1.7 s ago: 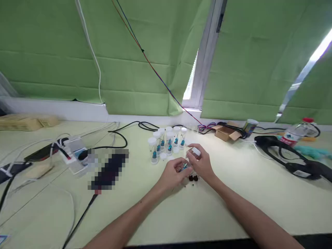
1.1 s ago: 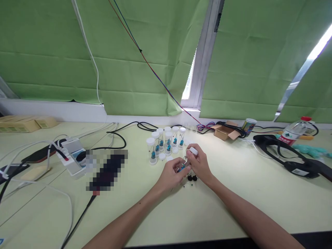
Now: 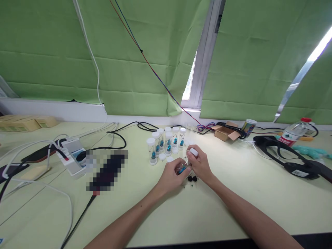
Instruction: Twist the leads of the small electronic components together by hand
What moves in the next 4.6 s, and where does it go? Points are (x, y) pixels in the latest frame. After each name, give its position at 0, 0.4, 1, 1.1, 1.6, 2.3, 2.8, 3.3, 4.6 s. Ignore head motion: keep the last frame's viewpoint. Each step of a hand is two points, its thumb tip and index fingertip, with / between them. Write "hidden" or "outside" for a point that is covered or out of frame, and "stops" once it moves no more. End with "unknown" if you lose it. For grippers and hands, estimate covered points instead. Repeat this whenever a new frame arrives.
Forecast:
clear vial with white cap and teal component: (188, 160) (188, 160) (188, 160) (188, 160) (188, 160) (187, 161) (181, 157) (184, 158) (188, 147)
left hand: (190, 168)/(186, 171) (190, 168)/(186, 172) (190, 167)/(186, 171) (190, 167)/(186, 171) (189, 167)/(186, 172) (187, 166)/(187, 163) (182, 162)/(181, 157) (181, 163)/(183, 153) (182, 164)/(180, 162)
right hand: (188, 152)/(188, 154) (188, 152)/(188, 153) (188, 153)/(187, 151) (188, 153)/(187, 152) (187, 152)/(187, 154) (185, 157)/(188, 150) (184, 158)/(187, 147) (182, 160)/(187, 159) (184, 153)/(186, 152)

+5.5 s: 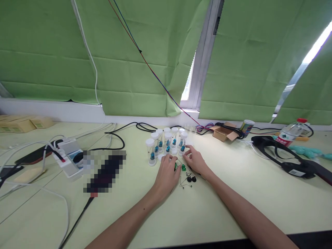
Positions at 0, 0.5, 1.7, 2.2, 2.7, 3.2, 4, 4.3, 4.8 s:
left hand: (179, 165)/(180, 161) (178, 165)/(179, 161) (174, 161)/(176, 163) (174, 163)/(176, 167) (174, 167)/(176, 164) (173, 169)/(176, 166) (174, 169)/(176, 168) (173, 168)/(176, 167) (180, 163)/(180, 167)
right hand: (184, 155)/(184, 147) (185, 156)/(183, 147) (184, 156)/(182, 158) (185, 155)/(183, 157) (187, 153)/(184, 156) (184, 158)/(183, 161) (184, 162)/(183, 165) (184, 162)/(183, 165) (184, 156)/(185, 162)

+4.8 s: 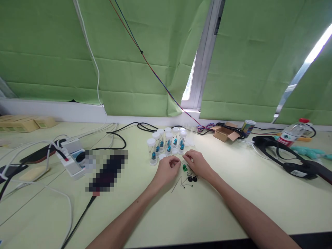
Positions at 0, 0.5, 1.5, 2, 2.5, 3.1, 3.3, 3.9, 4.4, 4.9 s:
right hand: (185, 156)/(186, 162) (183, 158)/(183, 163) (189, 171)/(189, 173) (187, 172)/(191, 175) (188, 173)/(189, 175) (186, 163)/(188, 166) (186, 159)/(187, 162) stops

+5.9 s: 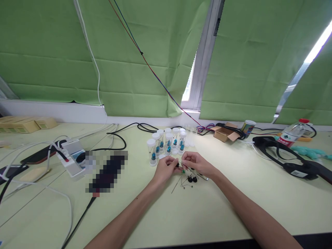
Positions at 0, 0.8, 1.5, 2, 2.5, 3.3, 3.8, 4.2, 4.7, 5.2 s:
small round black component: (177, 165) (176, 163) (176, 163) (180, 163) (179, 161) (177, 160) (170, 161) (172, 161) (174, 162) (174, 162)
thin metal lead pin: (182, 162) (179, 162) (179, 161) (182, 158) (183, 156) (181, 156) (174, 155) stops
left hand: (180, 158)/(178, 163) (179, 156)/(176, 161) (178, 155)/(175, 162) (183, 157)/(182, 164) (186, 162)/(185, 164) (182, 162)/(183, 162) (180, 157)/(178, 158) (178, 154)/(177, 159) stops
right hand: (183, 162)/(184, 164) (183, 161)/(183, 163) (184, 159)/(185, 162) (186, 153)/(187, 156) (186, 150)/(189, 154) (185, 152)/(189, 156) (185, 159)/(185, 162) (186, 161)/(184, 163) (187, 162)/(185, 164) (189, 168)/(191, 170)

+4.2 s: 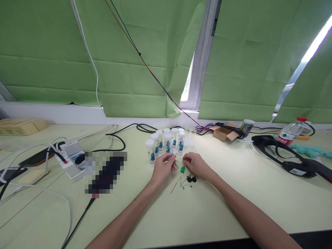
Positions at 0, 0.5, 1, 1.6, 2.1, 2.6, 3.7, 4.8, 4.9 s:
small round black component: (171, 161) (173, 162) (174, 163) (174, 163) (174, 163) (175, 164) (177, 165) stops
right hand: (185, 161)/(184, 163) (186, 162)/(185, 165) (188, 168)/(190, 170) (188, 168)/(191, 171) (187, 167)/(191, 170) (189, 169)/(192, 172) (185, 160)/(187, 167) (183, 160)/(187, 166) (182, 160)/(186, 167)

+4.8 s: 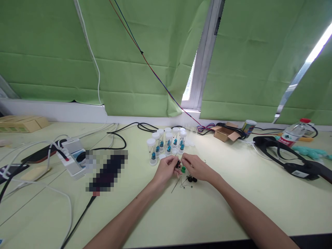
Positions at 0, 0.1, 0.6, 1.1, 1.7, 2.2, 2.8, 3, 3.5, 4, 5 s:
right hand: (183, 160)/(187, 166) (183, 160)/(187, 166) (181, 160)/(186, 168) (180, 161)/(186, 168) (180, 161)/(185, 169) (181, 160)/(186, 167) (186, 159)/(187, 163) (185, 161)/(185, 162) (185, 162)/(185, 165) (187, 163)/(186, 166) (181, 159)/(181, 163)

